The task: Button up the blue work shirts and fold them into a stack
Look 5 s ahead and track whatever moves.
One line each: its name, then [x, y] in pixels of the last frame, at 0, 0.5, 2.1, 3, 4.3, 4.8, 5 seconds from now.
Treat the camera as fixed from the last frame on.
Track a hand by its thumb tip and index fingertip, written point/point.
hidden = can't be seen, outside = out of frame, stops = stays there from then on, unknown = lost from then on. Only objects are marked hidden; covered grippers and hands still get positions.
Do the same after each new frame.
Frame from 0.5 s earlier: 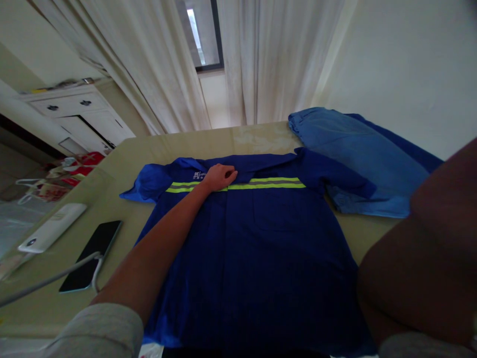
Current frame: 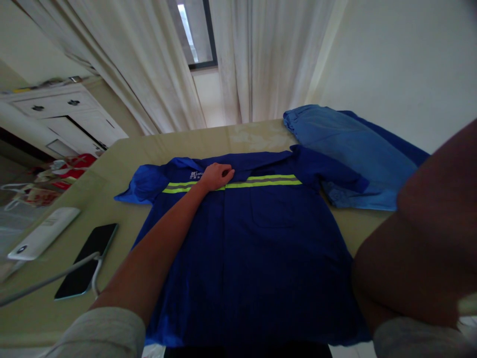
dark blue work shirt with yellow reflective stripes: [240, 237] [234, 235] [227, 244] [229, 246] [228, 232] stops
left hand: [233, 171]/[226, 178] [230, 167]/[230, 172] [120, 173]/[126, 178] [176, 179]/[184, 176] unknown

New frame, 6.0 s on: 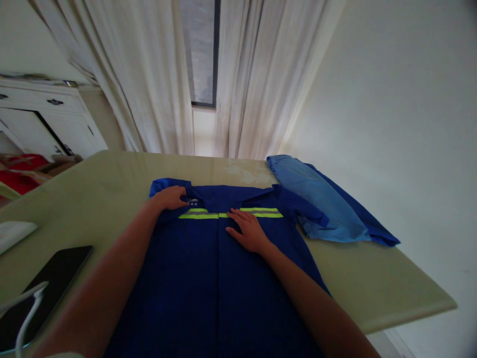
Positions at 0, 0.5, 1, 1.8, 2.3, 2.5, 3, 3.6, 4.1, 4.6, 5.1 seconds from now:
dark blue work shirt with yellow reflective stripes: [218, 265] [217, 265] [216, 265] [212, 272] [209, 275] [211, 279] [216, 270] [217, 273] [212, 269] stops
left hand: [188, 205]/[185, 199] [199, 193]/[197, 192] [196, 197]/[193, 189] [147, 228]/[143, 220] [134, 227]/[143, 221] [190, 210]/[190, 201] [232, 220]/[228, 206] [232, 220]/[229, 206] unknown
right hand: [227, 229]/[227, 214] [226, 229]/[226, 213] [226, 228]/[226, 213] [226, 227]/[226, 213] [225, 228]/[224, 214] [227, 224]/[228, 210] [306, 201]/[319, 202] [281, 199]/[280, 186] [271, 204]/[273, 202] [261, 207]/[274, 202] [265, 209]/[275, 205]

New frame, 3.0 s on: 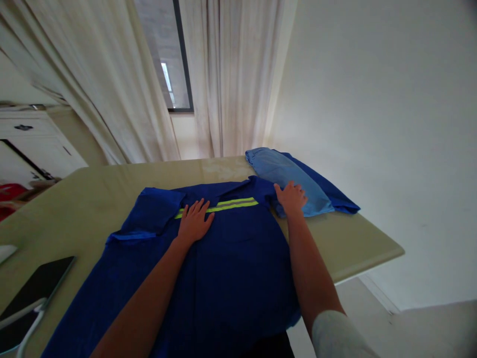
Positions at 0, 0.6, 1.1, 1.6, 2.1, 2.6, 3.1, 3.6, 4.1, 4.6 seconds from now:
right hand: [276, 185]/[289, 185] [245, 186]/[246, 175] [247, 194]/[250, 192] [238, 198]/[251, 192] [243, 200]/[253, 195] [249, 193]/[250, 193] [230, 217]/[231, 196] [238, 207]/[234, 206] [225, 221]/[232, 214] [220, 217]/[226, 211]

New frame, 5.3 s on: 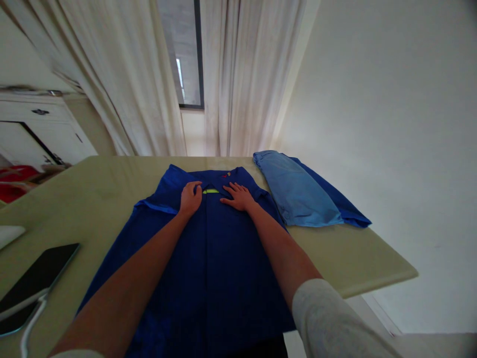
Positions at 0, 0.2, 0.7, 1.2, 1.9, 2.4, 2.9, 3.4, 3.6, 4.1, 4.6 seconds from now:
dark blue work shirt with yellow reflective stripes: [205, 249] [205, 250] [205, 255] [215, 256] [202, 216] [203, 277] [200, 286] [201, 272] [215, 290] [318, 191] [311, 189]
left hand: [198, 186]/[201, 183] [190, 222]/[193, 211] outside/[80, 355] unknown
right hand: [220, 201]/[224, 187] [228, 192]/[229, 186] [278, 325]/[257, 279] [350, 276]/[325, 263] [270, 204]/[278, 200] [291, 254]/[294, 240] [270, 220]/[268, 214] [253, 233]/[244, 218] [278, 257]/[269, 247] [289, 138]/[282, 127] [236, 199]/[240, 190]

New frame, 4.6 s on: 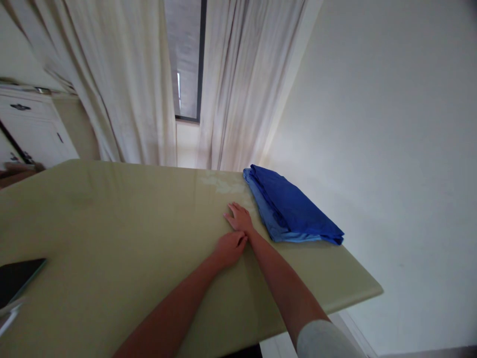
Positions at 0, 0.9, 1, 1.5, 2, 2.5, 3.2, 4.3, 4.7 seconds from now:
left hand: [247, 236]/[244, 244] [242, 246]/[241, 238] [241, 246]/[241, 238] [239, 241]/[237, 227] [237, 240]/[236, 227] [240, 239]/[235, 231] [238, 242]/[235, 229] [203, 253]/[215, 241] [105, 238]/[90, 221]
right hand: [225, 213]/[229, 204] [225, 212]/[229, 205] [225, 213]/[229, 205] [228, 209]/[227, 206] [225, 212]/[230, 201] [229, 207]/[232, 202] [265, 187]/[269, 183] [282, 195]/[282, 197] [280, 194]/[280, 192]

